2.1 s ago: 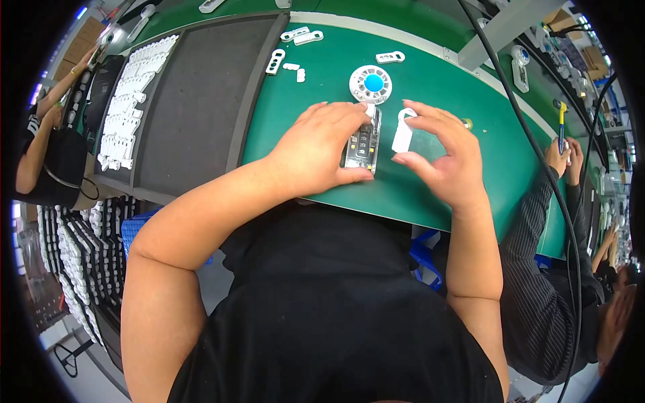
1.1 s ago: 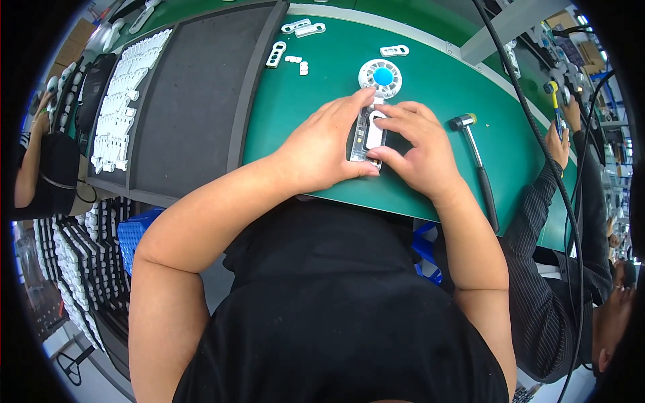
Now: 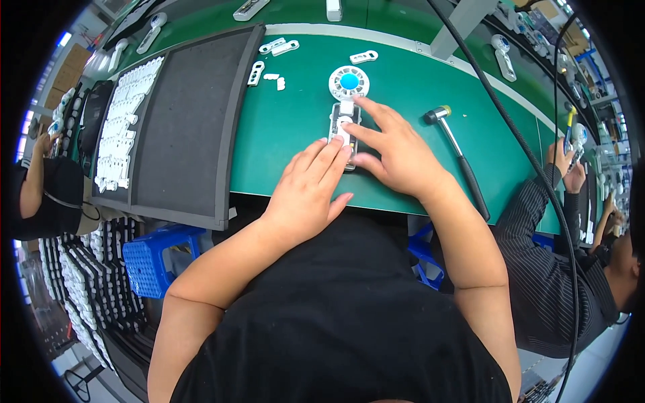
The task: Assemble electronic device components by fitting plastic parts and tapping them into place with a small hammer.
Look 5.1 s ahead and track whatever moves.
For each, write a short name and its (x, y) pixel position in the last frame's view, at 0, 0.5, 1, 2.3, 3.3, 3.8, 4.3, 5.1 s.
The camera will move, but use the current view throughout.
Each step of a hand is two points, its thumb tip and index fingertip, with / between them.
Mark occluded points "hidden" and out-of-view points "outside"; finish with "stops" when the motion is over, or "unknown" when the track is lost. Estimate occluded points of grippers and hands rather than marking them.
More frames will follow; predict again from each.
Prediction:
small mallet with yellow tip: (460, 156) (401, 158) (380, 155) (411, 142) (455, 140) stops
white handheld fan with blue center: (347, 111) (345, 111) (344, 112) (351, 109) (393, 109) outside (397, 4) (397, 4)
white handheld fan with blue center: hidden hidden hidden (329, 1) (329, 1) (329, 1) (386, 8) (349, 124)
white plastic button cover: (344, 131) (349, 130) (351, 136) (343, 135) (325, 128) hidden hidden hidden
left hand: (343, 195)/(347, 149) (345, 190)/(352, 150) (347, 190)/(355, 151) (343, 178)/(340, 140) (323, 161)/(326, 96) (282, 23)/outside (398, 24)/(376, 1) (238, 122)/(233, 96)
right hand: (357, 158)/(349, 123) (409, 177)/(406, 154) (392, 172)/(384, 148) (413, 159)/(399, 145) (344, 75)/(341, 67) (350, 79)/(350, 69) (343, 83)/(341, 79) (348, 104)/(351, 70)

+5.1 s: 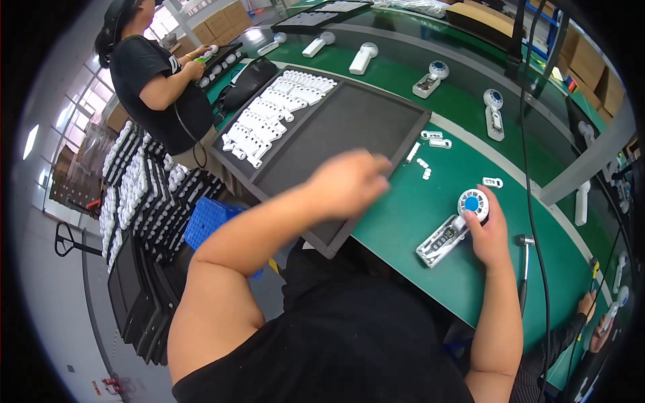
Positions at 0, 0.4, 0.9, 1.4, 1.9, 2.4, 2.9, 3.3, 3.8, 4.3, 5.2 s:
small mallet with yellow tip: (525, 272) (525, 272) (525, 272) (525, 272) (525, 272) (525, 272) (525, 272) (525, 272) (525, 272) (525, 272) (495, 275)
white handheld fan with blue center: (453, 228) (454, 228) (437, 219) (454, 232) (455, 221) stops
white plastic button cover: hidden hidden hidden (457, 209) (474, 209) (480, 223) (472, 235) (466, 237) (450, 237) stops
left hand: (382, 186)/(385, 162) (295, 110)/(291, 109) (284, 98)/(280, 99) (451, 197)/(456, 204) (435, 265)/(450, 225) (437, 261)/(456, 223) (438, 265)/(452, 228) (436, 265)/(453, 226) (439, 268)/(456, 211) (427, 279)/(449, 250) (427, 271)/(448, 253)
right hand: (463, 215)/(476, 187) (466, 217)/(476, 187) (451, 208)/(466, 181) (448, 232)/(465, 210) (468, 226)/(484, 205) (472, 242)/(487, 220) (466, 251)/(479, 233) (462, 253)/(472, 235) (447, 254)/(454, 236) (450, 257)/(455, 235) (477, 290)/(482, 262)

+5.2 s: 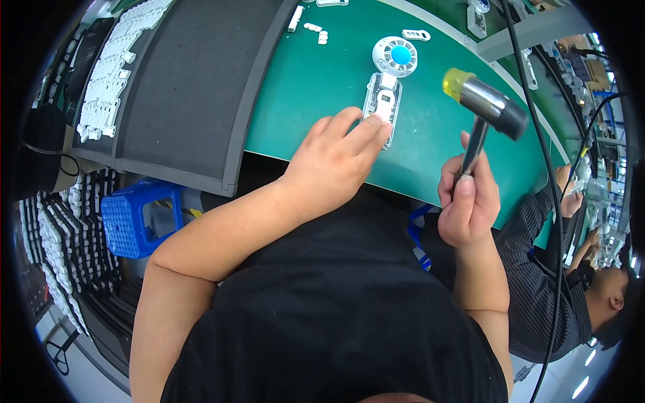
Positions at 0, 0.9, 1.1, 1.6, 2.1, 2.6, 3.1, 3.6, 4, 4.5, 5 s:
small mallet with yellow tip: (474, 149) (455, 126) (451, 125) (471, 132) (477, 142) stops
white handheld fan with blue center: (388, 88) (387, 89) (384, 87) (386, 86) (386, 92) outside outside outside outside outside hidden
white handheld fan with blue center: hidden hidden hidden hidden outside outside outside (387, 90) (368, 96) (368, 83) (368, 95)
white plastic button cover: hidden hidden hidden hidden hidden hidden hidden (131, 61) (137, 50) (334, 106) (406, 92)
left hand: (365, 157)/(387, 127) (373, 150)/(382, 115) (374, 150)/(375, 118) (374, 152)/(375, 118) (368, 178)/(374, 126) (278, 155)/(276, 106) (272, 153)/(265, 109) (133, 67)/(130, 67) (141, 46)/(140, 51) (330, 62)/(352, 84) (358, 153)/(366, 101)
right hand: (444, 168)/(439, 131) (454, 143)/(451, 129) (453, 141)/(449, 124) (462, 149)/(470, 125) (377, 136)/(391, 93) outside outside (422, 129)/(434, 102) (377, 135)/(392, 102) (338, 138)/(349, 102) (398, 115)/(417, 84)

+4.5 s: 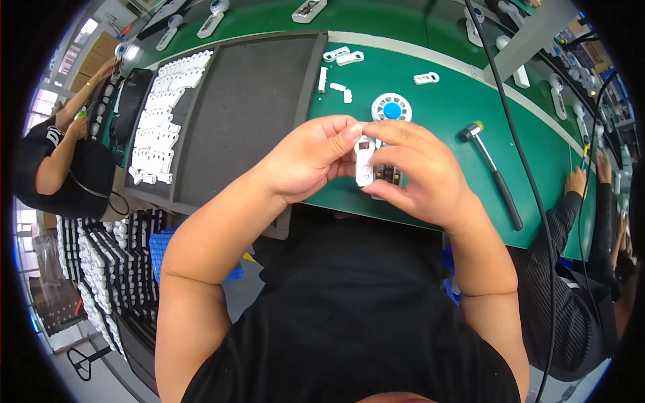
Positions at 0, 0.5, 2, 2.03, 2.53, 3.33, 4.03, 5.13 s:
small mallet with yellow tip: (494, 170) (494, 170) (494, 170) (494, 170) (494, 170) (444, 178) (492, 193) (454, 171)
white plastic button cover: (364, 161) (425, 137) (395, 163) stops
left hand: (356, 125)/(376, 140) (390, 196)/(392, 150) (391, 193)/(391, 132) (391, 193)/(391, 132) (389, 195)/(391, 138) (384, 210)/(399, 179) (385, 206)/(400, 180) (387, 197)/(384, 174)
right hand: (370, 186)/(375, 158) (420, 159)/(433, 129) (400, 183)/(398, 155) (400, 183)/(398, 155) (400, 176)/(397, 155) (450, 196)/(448, 179) (460, 207)/(453, 176) (457, 180)/(444, 164)

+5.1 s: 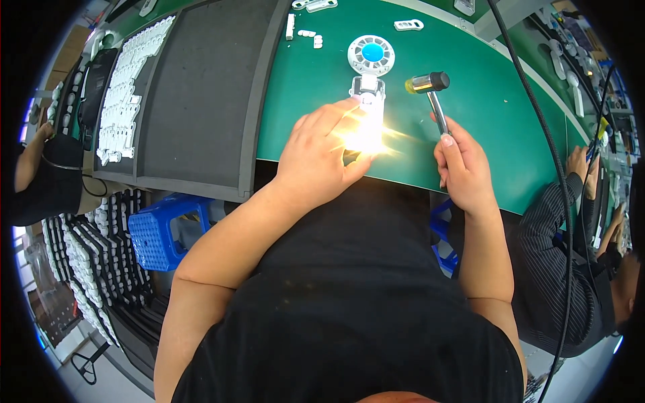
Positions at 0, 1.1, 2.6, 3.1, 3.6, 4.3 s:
small mallet with yellow tip: (441, 123) (478, 121) (446, 138) (447, 149) (427, 148) (425, 139)
left hand: (365, 152)/(360, 126) (367, 155)/(361, 129) (367, 153)/(364, 123) (370, 152)/(365, 110) (379, 149)/(362, 82) (377, 149)/(359, 84)
right hand: (445, 134)/(430, 116) (480, 136)/(483, 123) (449, 150)/(441, 121) (442, 163)/(434, 127) (435, 178)/(422, 134) (427, 164)/(416, 117)

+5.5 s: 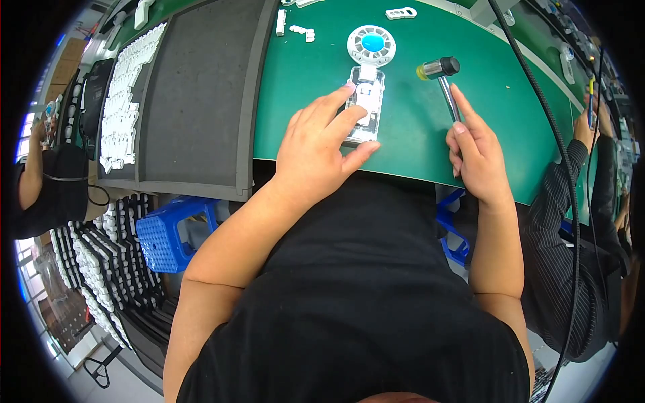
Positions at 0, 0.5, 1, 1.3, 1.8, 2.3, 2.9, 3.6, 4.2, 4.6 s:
small mallet with yellow tip: hidden (479, 99) (495, 104) stops
white handheld fan with blue center: (368, 81) (367, 78) (417, 28) outside outside outside outside outside hidden hidden
white handheld fan with blue center: hidden hidden outside outside outside (379, 84) (380, 70) (379, 65) (378, 66) (374, 67)
white plastic button cover: (365, 102) (364, 102) (350, 67) (369, 7) outside hidden hidden hidden hidden hidden
white plastic button cover: hidden hidden hidden hidden hidden hidden (171, 33) (418, 50) (408, 58) (396, 69)
white slotted plastic piece: (400, 13) (400, 13) (407, 13) (414, 3) stops
left hand: (366, 145)/(358, 114) (369, 146)/(361, 114) (352, 85)/(336, 31) outside outside (274, 65)/(271, 38) (171, 41)/(173, 46) (374, 120)/(376, 70) (375, 127)/(378, 77) (375, 128)/(376, 67)

